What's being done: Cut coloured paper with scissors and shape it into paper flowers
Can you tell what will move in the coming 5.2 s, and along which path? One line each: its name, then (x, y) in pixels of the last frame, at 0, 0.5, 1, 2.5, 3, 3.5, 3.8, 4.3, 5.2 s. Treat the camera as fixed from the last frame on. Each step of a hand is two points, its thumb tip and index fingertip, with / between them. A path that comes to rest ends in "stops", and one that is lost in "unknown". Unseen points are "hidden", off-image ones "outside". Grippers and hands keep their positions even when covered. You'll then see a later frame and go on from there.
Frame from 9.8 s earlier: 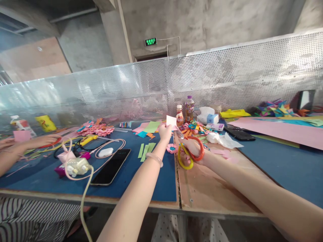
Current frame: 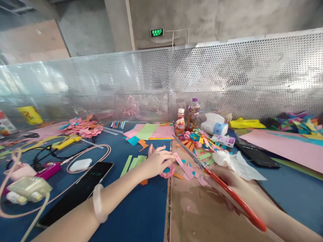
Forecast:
red and yellow handled scissors: (208, 172) (207, 173) (207, 172) (203, 176) (203, 176) (202, 174) stops
narrow pink paper strip: (182, 165) (177, 166) (170, 147) (173, 146) (168, 142) (167, 148) (165, 150) (167, 149) (173, 144)
left hand: (173, 160)/(179, 160) (170, 156)/(175, 150) (168, 150)/(166, 149) (170, 153)/(170, 143) (170, 151)/(168, 141) (169, 151)/(170, 145) (164, 141)/(169, 146) (170, 152)/(170, 147) (169, 149)/(172, 146)
right hand: (215, 184)/(217, 193) (208, 177)/(213, 188) (206, 175)/(213, 186) (204, 181)/(213, 186) (206, 182)/(214, 186) (205, 180)/(215, 184) (207, 181)/(215, 184) (209, 179)/(214, 182) (208, 177)/(214, 182)

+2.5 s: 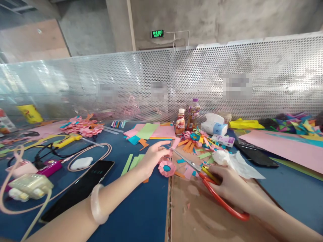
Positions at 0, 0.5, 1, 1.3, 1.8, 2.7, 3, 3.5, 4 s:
narrow pink paper strip: (174, 145) (169, 141) (168, 147) (166, 149) (168, 148) (174, 143) (172, 142) (172, 142) (170, 144)
left hand: (171, 151)/(171, 142) (171, 150)/(169, 140) (170, 149)/(171, 144) (165, 140)/(170, 145) (171, 151)/(171, 146) (169, 148)/(172, 145) (167, 150)/(171, 144) (168, 152)/(171, 144) (167, 144)/(169, 145)

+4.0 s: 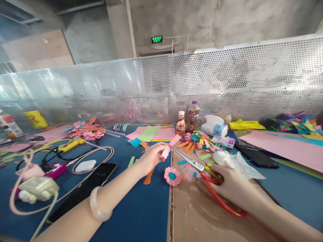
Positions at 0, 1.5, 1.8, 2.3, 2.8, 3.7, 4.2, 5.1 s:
narrow pink paper strip: (170, 146) (165, 158) (166, 159) (171, 156) (170, 154) (170, 153) (165, 147) hidden
left hand: (167, 146)/(169, 147) (169, 146)/(169, 153) (171, 152)/(170, 155) (174, 160)/(173, 153) (170, 157)/(168, 147) (172, 156)/(166, 157) (169, 152)/(162, 146) (143, 142)/(145, 137)
right hand: (208, 178)/(216, 182) (211, 182)/(215, 183) (209, 179)/(216, 184) (209, 178)/(216, 183) (209, 178)/(216, 182) (211, 178)/(217, 182) (209, 174)/(216, 176) (212, 174)/(216, 176)

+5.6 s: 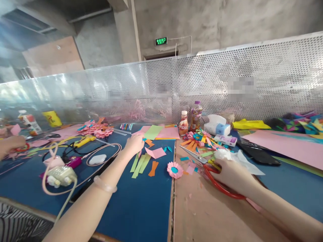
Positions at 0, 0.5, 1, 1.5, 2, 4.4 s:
red and yellow handled scissors: (206, 164) (205, 163) (206, 164) (206, 163) (206, 157) (216, 164)
large notched pink paper sheet: (169, 132) (169, 132) (169, 132) (165, 118) (160, 152) (156, 143)
left hand: (141, 141)/(145, 140) (162, 136)/(164, 136) (160, 137)/(162, 136) (162, 127)/(164, 124) (153, 143)/(150, 140) (146, 133)/(148, 133)
right hand: (211, 169)/(216, 171) (211, 169)/(217, 171) (210, 169)/(217, 171) (210, 166)/(218, 170) (209, 163)/(217, 165) (221, 170)/(226, 174)

